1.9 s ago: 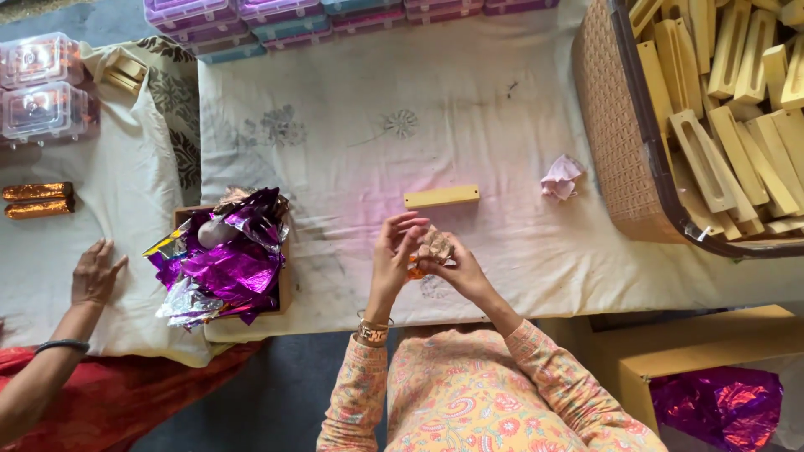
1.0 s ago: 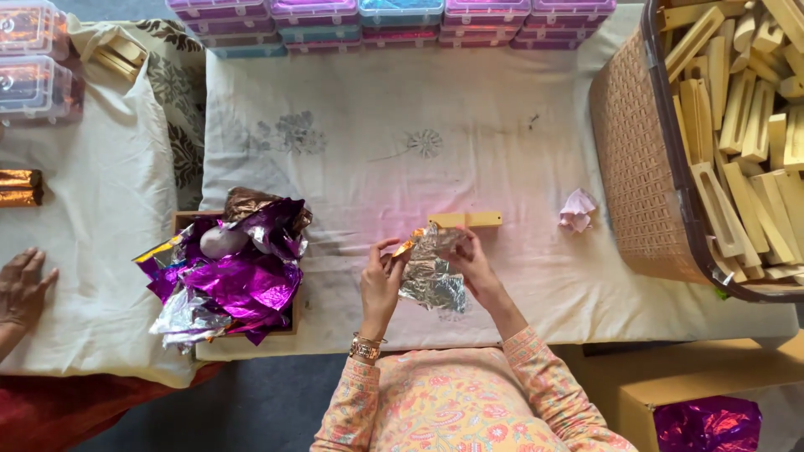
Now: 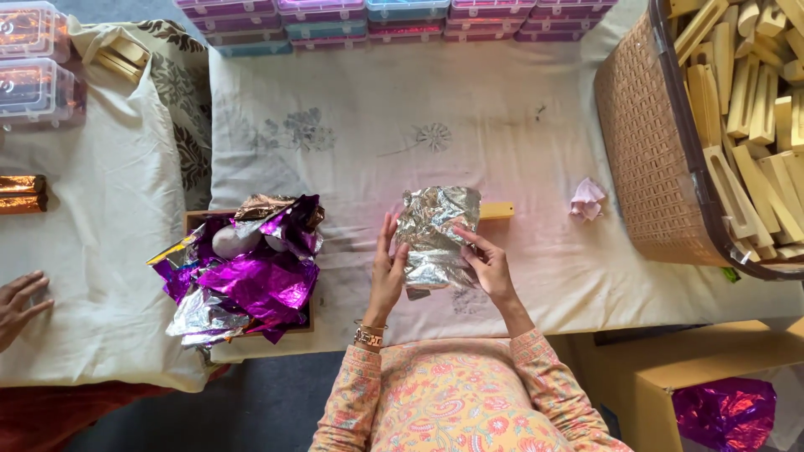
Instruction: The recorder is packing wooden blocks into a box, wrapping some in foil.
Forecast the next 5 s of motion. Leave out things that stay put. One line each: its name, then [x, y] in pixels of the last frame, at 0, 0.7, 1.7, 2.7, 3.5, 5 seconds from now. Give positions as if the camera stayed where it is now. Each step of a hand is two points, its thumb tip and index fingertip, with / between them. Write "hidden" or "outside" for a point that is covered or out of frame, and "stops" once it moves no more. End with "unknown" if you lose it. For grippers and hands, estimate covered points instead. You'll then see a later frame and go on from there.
orange and silver foil sheet: [437, 236] [454, 220] [427, 269] [425, 245] [408, 254] [395, 227]
wooden block: [484, 211] [484, 211] [484, 211] [484, 211] [473, 210] [423, 252]
left hand: [407, 246]/[384, 213] [411, 254]/[392, 241] [404, 230]/[400, 228] [427, 252]/[410, 237] [413, 275]/[414, 261] [405, 214]/[414, 230]
right hand: [462, 250]/[460, 225] [458, 245]/[486, 208] [436, 252]/[433, 244] [448, 258]/[447, 242] [463, 229]/[468, 195] [425, 260]/[421, 244]

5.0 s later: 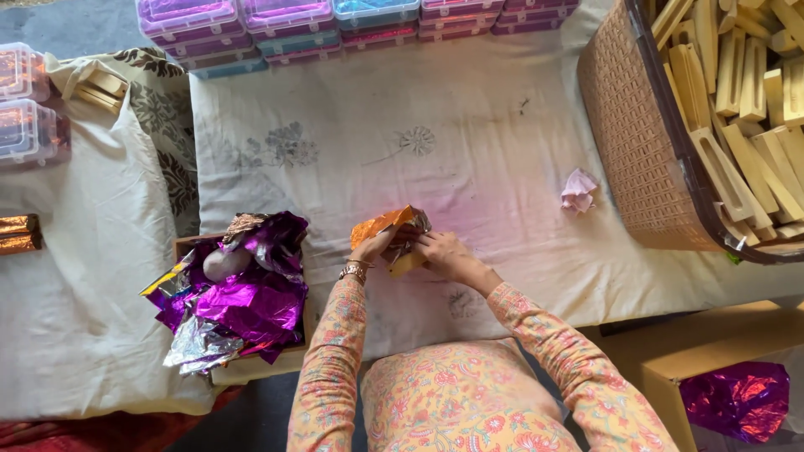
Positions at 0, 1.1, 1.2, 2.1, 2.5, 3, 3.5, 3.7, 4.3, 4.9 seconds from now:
orange and silver foil sheet: [392, 232] [417, 229] [417, 229] [415, 220] [414, 217] [425, 241] [424, 233] [429, 228] [418, 204] [417, 202]
wooden block: [415, 259] [450, 259] [449, 247] [437, 243] [434, 248] [434, 251] [430, 244] [433, 240] [433, 235] [436, 234]
left hand: [401, 219]/[412, 234] [430, 255]/[417, 213] [427, 262]/[417, 214] [410, 257]/[415, 211] [400, 232]/[397, 218] [423, 262]/[419, 245] [416, 258]/[406, 237] [417, 252]/[402, 235] [420, 254]/[413, 222] [432, 269]/[428, 233]
right hand: [423, 264]/[418, 249] [462, 271]/[454, 252] [458, 263]/[452, 241] [446, 255]/[438, 235] [445, 256]/[433, 238] [452, 251]/[444, 241] [450, 252]/[446, 228] [448, 247]/[443, 220] stops

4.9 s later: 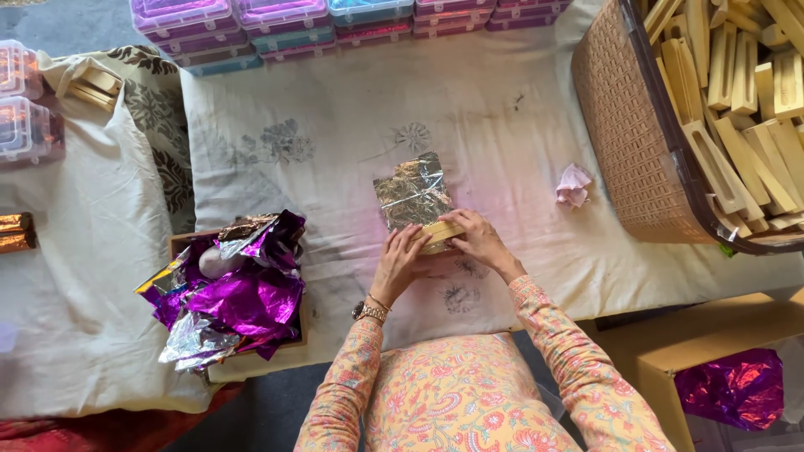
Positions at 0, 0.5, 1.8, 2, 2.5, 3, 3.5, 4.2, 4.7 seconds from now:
left hand: [431, 268]/[426, 231] [417, 245]/[419, 232] [418, 241]/[418, 229] [417, 239]/[416, 228] [419, 233]/[413, 217] [412, 237]/[410, 199] [415, 239]/[410, 210] [419, 228]/[419, 215] [413, 228]/[417, 208]
right hand: [450, 242]/[440, 217] [449, 242]/[447, 212] [449, 223]/[449, 217] [437, 235]/[440, 219] [437, 234]/[426, 214] [437, 230]/[427, 213] [441, 232]/[431, 216] [439, 233]/[426, 211] [443, 225]/[425, 201]

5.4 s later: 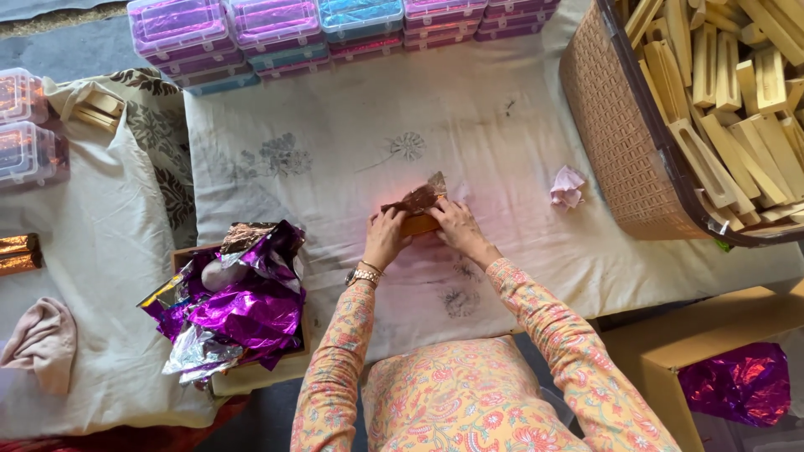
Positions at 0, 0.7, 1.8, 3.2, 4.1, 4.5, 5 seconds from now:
orange and silver foil sheet: [417, 207] [416, 223] [417, 225] [423, 235] [420, 242] [420, 243] [426, 248]
wooden block: [420, 223] [417, 231] [420, 231] [423, 242] [420, 245] [420, 245] [426, 251]
left hand: [409, 238]/[407, 216] [408, 229]/[399, 211] [413, 256]/[414, 239] [414, 258]/[410, 243] [412, 256]/[407, 252] [405, 251]/[400, 238] [393, 248]/[390, 243]
right hand: [437, 231]/[428, 208] [443, 231]/[428, 215] [445, 230]/[434, 217] [438, 254]/[436, 236] [447, 233]/[437, 226] [447, 238]/[432, 228] [444, 242]/[435, 230]

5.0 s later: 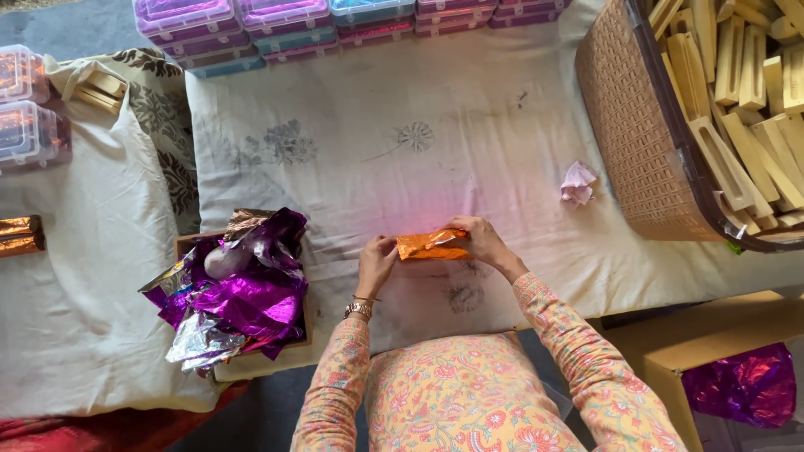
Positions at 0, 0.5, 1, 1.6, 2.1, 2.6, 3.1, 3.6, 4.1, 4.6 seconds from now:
orange and silver foil sheet: [432, 245] [430, 244] [430, 239] [441, 225] [435, 226] [432, 221] [425, 218] [427, 219] [434, 225] [431, 251]
left hand: [399, 244]/[396, 239] [396, 241]/[392, 240] [414, 237]/[419, 223] [418, 226]/[413, 218] [417, 224]/[416, 218] [410, 240]/[407, 224] [408, 236]/[401, 222] [416, 236]/[412, 219] [414, 236]/[404, 226] [410, 246]/[418, 232]
right hand: [451, 241]/[442, 228] [451, 242]/[444, 226] [446, 238]/[442, 221] [440, 268]/[431, 249] [440, 254]/[430, 232] [436, 255]/[429, 237] [433, 255]/[427, 238] [435, 254]/[427, 236] [448, 244]/[469, 190] [457, 246]/[449, 233]

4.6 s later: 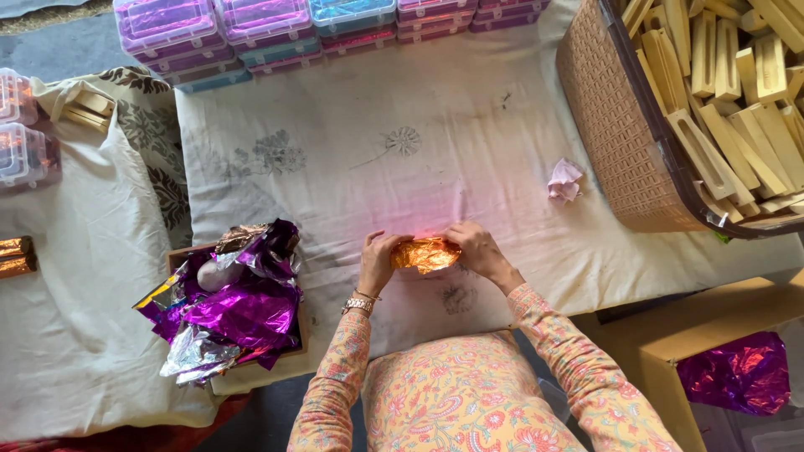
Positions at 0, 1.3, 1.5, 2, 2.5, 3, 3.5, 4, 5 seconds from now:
orange and silver foil sheet: [425, 254] [427, 242] [429, 241] [430, 243] [427, 237] [429, 236] [431, 234] [384, 186] [359, 177]
wooden block: [425, 252] [427, 242] [429, 241] [430, 243] [427, 237] [429, 236] [431, 234] [384, 186] [359, 177]
left hand: [403, 249]/[411, 235] [408, 242]/[416, 231] [412, 250]/[421, 233] [416, 242]/[422, 233] [414, 242]/[419, 231] [418, 245]/[423, 230] [416, 242]/[422, 222] [383, 207]/[371, 191] [351, 189]/[342, 183]
right hand: [450, 248]/[441, 234] [451, 243]/[442, 229] [454, 240]/[443, 227] [454, 235]/[443, 225] [458, 240]/[442, 226] [453, 238]/[442, 227] [445, 228]/[441, 220] [480, 222]/[489, 207] [479, 222]/[488, 207]

